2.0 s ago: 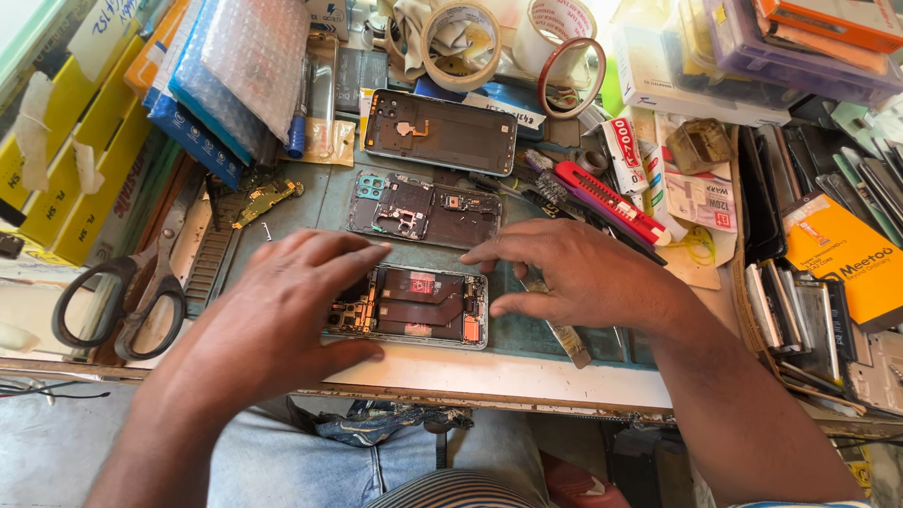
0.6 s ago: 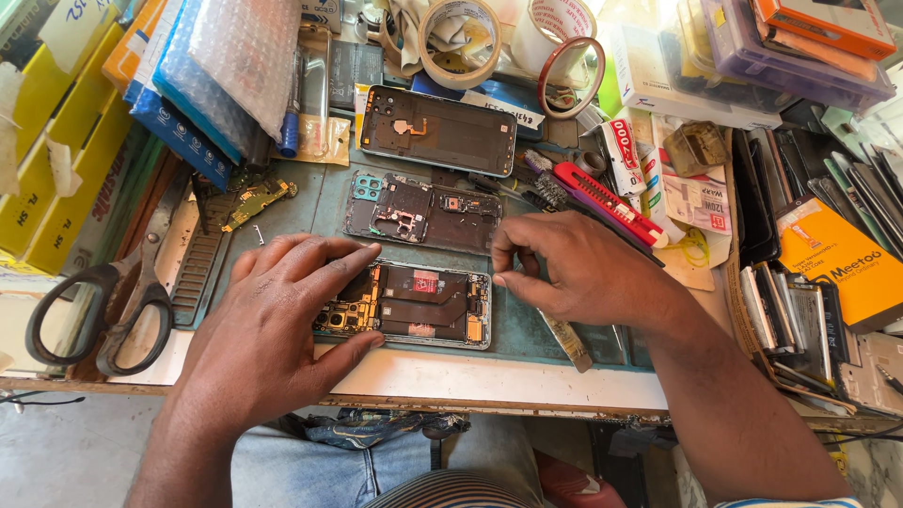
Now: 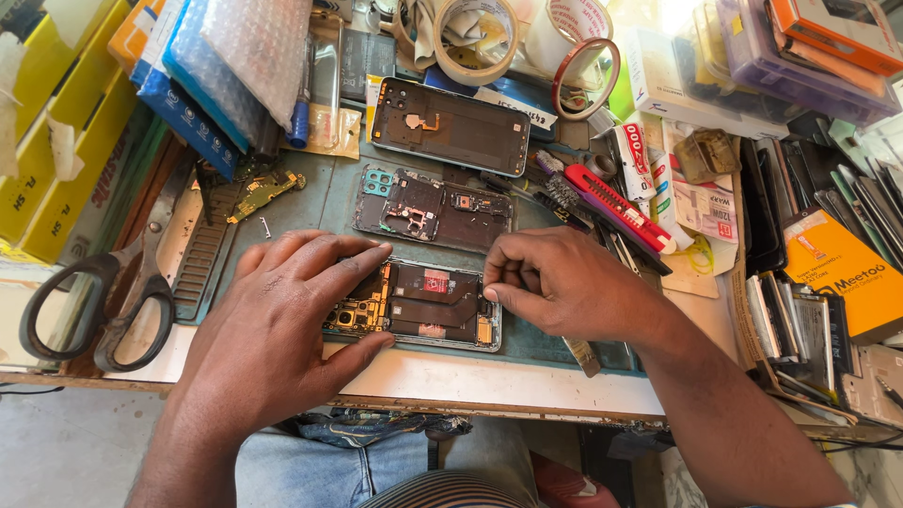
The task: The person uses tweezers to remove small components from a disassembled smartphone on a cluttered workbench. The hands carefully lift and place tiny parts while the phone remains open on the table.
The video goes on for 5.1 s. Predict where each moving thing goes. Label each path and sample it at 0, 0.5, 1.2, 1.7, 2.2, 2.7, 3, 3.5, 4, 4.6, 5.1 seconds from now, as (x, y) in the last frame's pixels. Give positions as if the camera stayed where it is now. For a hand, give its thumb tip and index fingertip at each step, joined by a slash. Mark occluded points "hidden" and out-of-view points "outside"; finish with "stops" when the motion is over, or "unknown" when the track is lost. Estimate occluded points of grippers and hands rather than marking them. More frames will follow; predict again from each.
narrow black flex cable: (436, 299) (436, 299) (436, 299) (436, 299) (436, 299) (451, 303) (456, 299) (454, 295) (450, 290) (452, 287) (455, 294)
left hand: (385, 342)/(381, 245) (384, 339)/(381, 242) (385, 340)/(382, 244) (383, 340)/(381, 248) (405, 335)/(407, 265) (436, 297)/(421, 280) (434, 289)/(428, 273) (432, 287)/(434, 270) stops
right hand: (492, 297)/(497, 282) (490, 297)/(493, 287) (491, 295)/(496, 290) (490, 302)/(481, 280) (502, 279)/(492, 266) (508, 274)/(503, 263) (509, 280)/(503, 270) (509, 283)/(503, 270) (505, 282)/(501, 270) (504, 279)/(491, 263) (496, 281)/(479, 266)

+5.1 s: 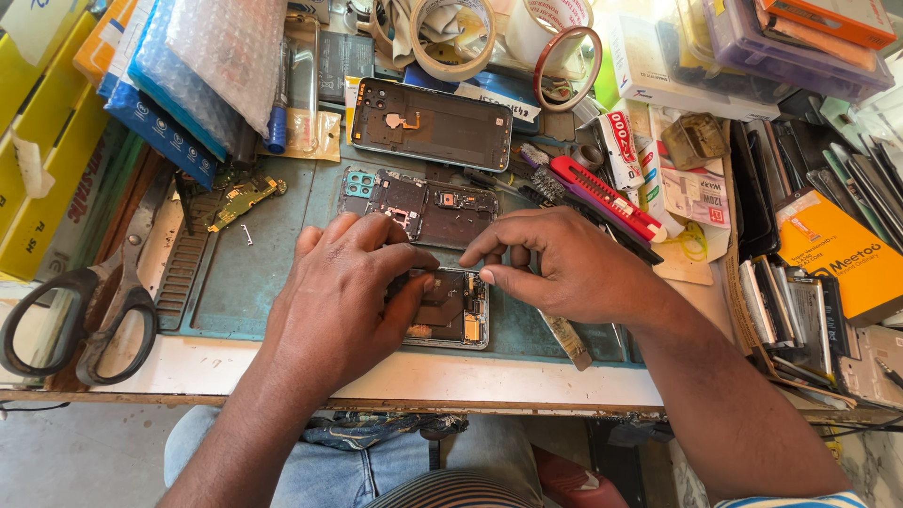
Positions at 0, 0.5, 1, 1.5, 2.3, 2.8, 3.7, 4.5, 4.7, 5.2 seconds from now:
narrow black flex cable: (443, 292) (446, 292) (441, 293) (425, 299) (419, 300) (421, 305) (432, 308) (438, 303) (424, 306) (424, 306)
left hand: (422, 290)/(426, 268) (422, 296)/(427, 277) (419, 296)/(419, 275) (404, 335)/(397, 285) (404, 340)/(397, 285) (411, 340)/(399, 305) (427, 331)/(421, 302) (426, 335)/(425, 305) (417, 327)/(418, 296) (414, 323)/(401, 275)
right hand: (484, 276)/(466, 262) (490, 275)/(477, 260) (490, 277)/(485, 262) (492, 292)/(486, 278) (480, 313)/(462, 291) (471, 298)/(456, 293) (486, 274)/(485, 265) (480, 288)/(481, 280) (481, 282)/(483, 277) (490, 268)/(488, 260)

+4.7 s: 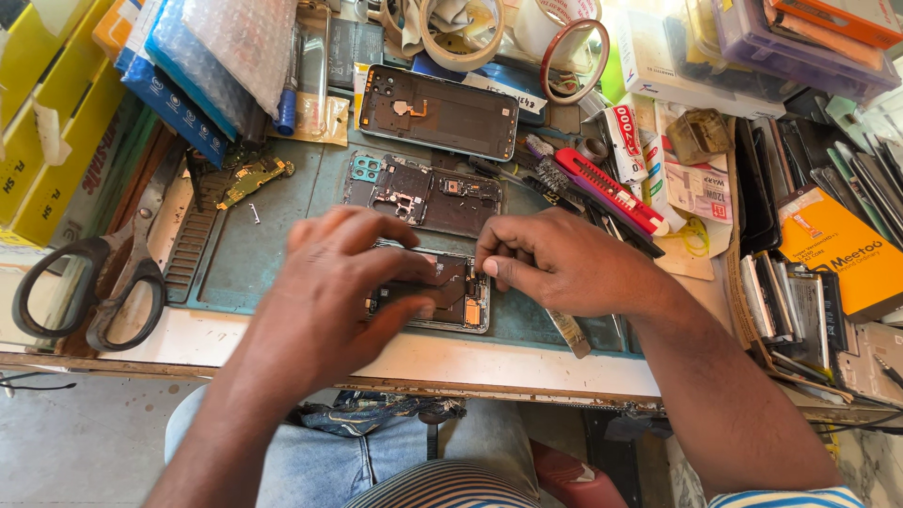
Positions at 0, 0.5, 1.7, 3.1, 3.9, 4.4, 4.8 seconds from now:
narrow black flex cable: (440, 285) (440, 285) (422, 285) (425, 284) (434, 249) (438, 200) (436, 172)
left hand: (424, 307)/(426, 278) (421, 303)/(410, 256) (371, 287)/(364, 274) (369, 262)/(369, 258) (379, 236)/(392, 207) (384, 187)/(381, 163) (374, 159)/(361, 144)
right hand: (488, 268)/(489, 264) (497, 254)/(495, 247) (481, 256)/(480, 242) (479, 273)/(474, 252) (480, 258)/(488, 249) (495, 208)/(501, 208) (497, 209)/(506, 208)

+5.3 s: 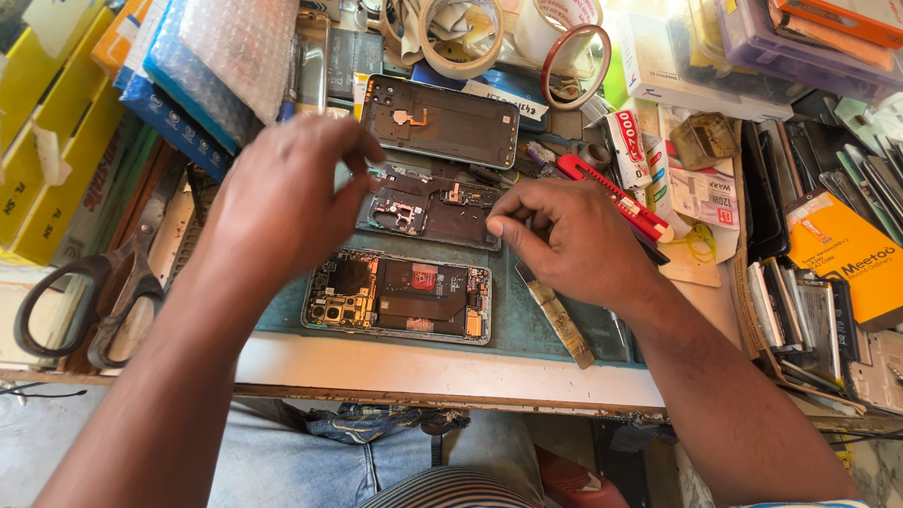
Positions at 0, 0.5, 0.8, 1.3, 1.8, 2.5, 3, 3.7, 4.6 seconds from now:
wide black flex cable: (422, 308) (422, 308) (422, 308) (422, 308) (422, 308) (422, 308) (420, 309) (460, 299) (520, 310)
left hand: (368, 180)/(362, 161) (389, 337)/(365, 260) (385, 340)/(352, 289) (357, 314)/(359, 301) (358, 306)/(359, 298) (343, 296)/(353, 294) (380, 322)/(359, 312) (349, 327)/(376, 277) (414, 290)/(400, 281)
right hand: (494, 227)/(499, 223) (484, 273)/(480, 255) (475, 277)/(471, 257) (476, 276)/(477, 258) (473, 274)/(474, 253) (473, 273)/(475, 253) (470, 320)/(452, 285) (473, 328)/(473, 289) (516, 336)/(490, 305)

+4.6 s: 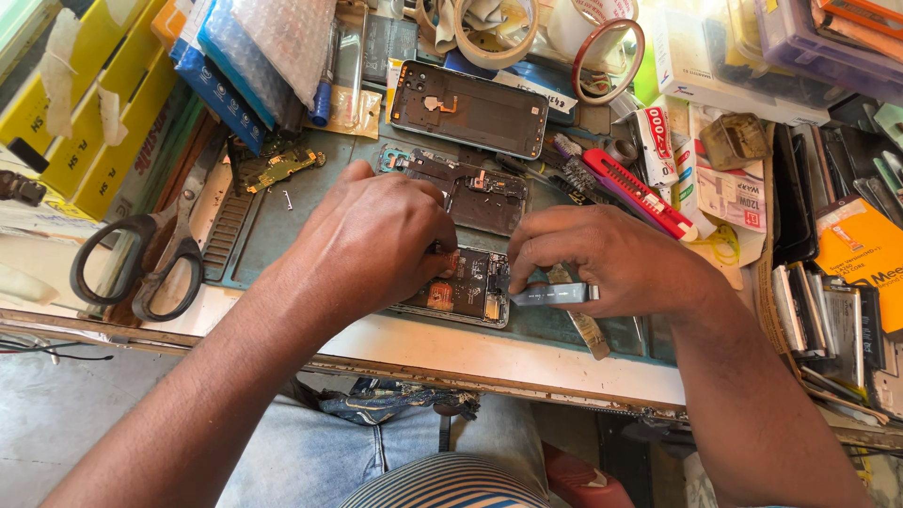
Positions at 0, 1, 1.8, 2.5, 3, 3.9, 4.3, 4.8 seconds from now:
wide black flex cable: (549, 294) (548, 295) (548, 297) (549, 297) (545, 295) (541, 309) (539, 295) (470, 294)
left hand: (446, 267)/(432, 257) (446, 267)/(431, 250) (445, 231)/(427, 256) (457, 246)/(439, 264) (451, 266)/(439, 265) (474, 336)/(465, 285) (480, 342)/(475, 284) (494, 345)/(457, 255)
right hand: (542, 319)/(519, 286) (545, 317)/(516, 283) (534, 312)/(512, 281) (525, 311)/(508, 280) (520, 302)/(510, 281) (532, 298)/(520, 287) (524, 298)/(510, 280) (533, 288)/(524, 261)

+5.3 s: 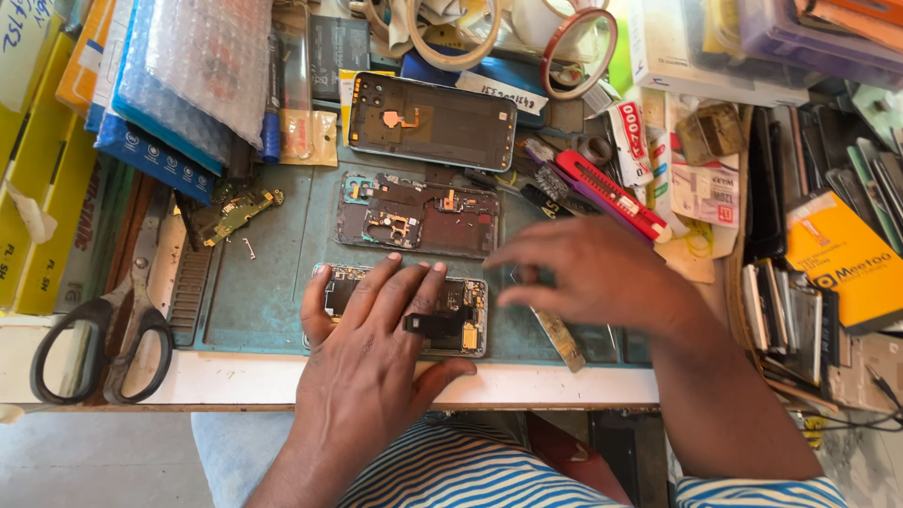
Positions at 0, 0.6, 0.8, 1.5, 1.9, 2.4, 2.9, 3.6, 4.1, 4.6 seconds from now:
wide black flex cable: (435, 325) (426, 323) (425, 328) (434, 345) (434, 351) stops
metal tweezers: hidden (619, 263) (619, 263) (625, 280) (640, 258) (696, 333) (578, 265) (565, 287) (542, 222) (543, 221)
right hand: (499, 307)/(488, 264) (633, 294)/(640, 283) (637, 269)/(641, 260) (619, 291)/(629, 271) (654, 284)/(655, 246) (698, 292)/(729, 258) (536, 278)/(540, 260) (512, 290)/(519, 279) (512, 247)/(513, 246) (511, 248)/(511, 244)

